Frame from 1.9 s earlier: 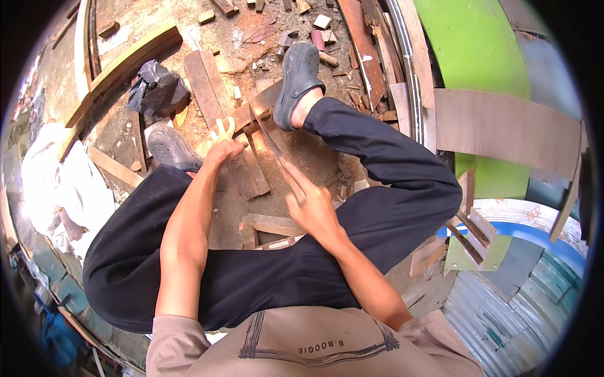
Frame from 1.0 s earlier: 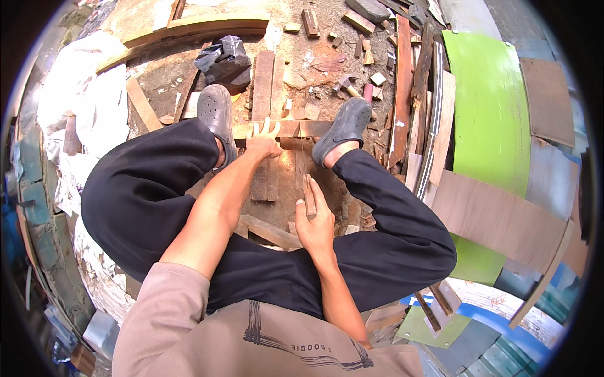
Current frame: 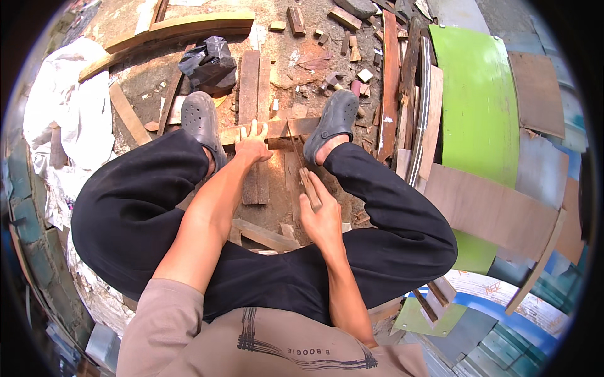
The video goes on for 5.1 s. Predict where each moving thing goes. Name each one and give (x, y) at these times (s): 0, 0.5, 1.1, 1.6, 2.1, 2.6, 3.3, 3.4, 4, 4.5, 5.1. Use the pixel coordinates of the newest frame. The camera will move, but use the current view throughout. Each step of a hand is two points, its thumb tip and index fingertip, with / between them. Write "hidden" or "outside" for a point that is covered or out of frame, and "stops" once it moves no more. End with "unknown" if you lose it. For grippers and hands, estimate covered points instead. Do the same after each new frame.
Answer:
hand saw with wooden handle: (302, 166) (301, 179) (294, 146) (305, 179) (302, 165) (297, 148) (296, 145) (301, 168) (297, 149) (305, 178) (295, 152)
left hand: (271, 154)/(265, 124) (269, 152)/(264, 122) (264, 154)/(261, 132) (264, 155)/(260, 136) (268, 154)/(264, 125) (269, 152)/(265, 123) (264, 149)/(254, 145) (264, 150)/(252, 149) (264, 151)/(257, 137) (263, 149)/(252, 149) (263, 152)/(253, 144)
right hand: (303, 194)/(310, 171) (302, 204)/(311, 179) (293, 174)/(300, 155) (304, 199)/(312, 175) (302, 187)/(311, 164) (299, 178)/(307, 159) (298, 175)/(306, 154) (303, 194)/(311, 170) (298, 181)/(306, 158) (304, 205)/(312, 179) (295, 189)/(302, 166)

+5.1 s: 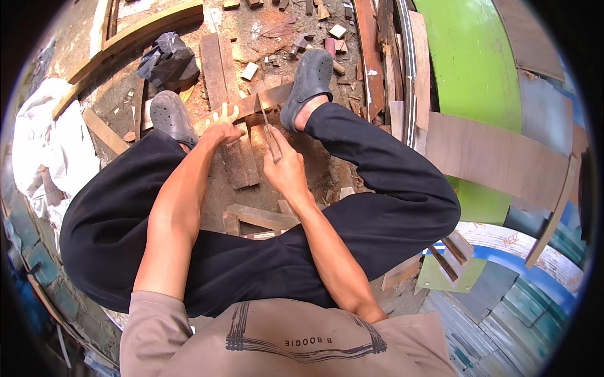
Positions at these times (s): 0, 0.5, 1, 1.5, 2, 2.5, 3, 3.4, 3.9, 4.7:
hand saw with wooden handle: (266, 126) (283, 165) (274, 134) (273, 154) (284, 158) (314, 210) (346, 185) (338, 183) (304, 185) (284, 156)
left hand: (242, 133)/(232, 127) (239, 133)/(231, 110) (240, 132)/(226, 134) (242, 134)/(231, 131) (244, 135)/(233, 133) (252, 118)/(236, 97) (279, 171)/(287, 160) (268, 130)/(267, 104) (250, 120)/(243, 98) (241, 130)/(230, 98)
right hand: (275, 165)/(278, 139) (287, 187)/(289, 156) (281, 173)/(284, 144) (285, 183)/(284, 152) (297, 190)/(301, 159) (325, 250)/(334, 218) (354, 230)/(365, 204) (347, 233)/(360, 203) (314, 237)/(327, 204) (291, 201)/(302, 165)

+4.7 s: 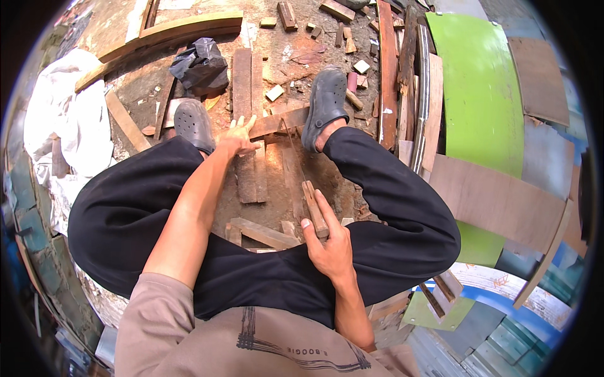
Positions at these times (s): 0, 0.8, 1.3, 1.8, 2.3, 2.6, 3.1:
hand saw with wooden handle: (305, 180) (303, 182) (290, 149) (286, 144) (296, 167) (291, 155) (294, 168)
right hand: (305, 222)/(320, 190) (304, 225)/(318, 195) (286, 174)/(296, 154) (285, 171)/(297, 150) (292, 187)/(303, 158) (289, 183)/(300, 156) (295, 194)/(304, 165)

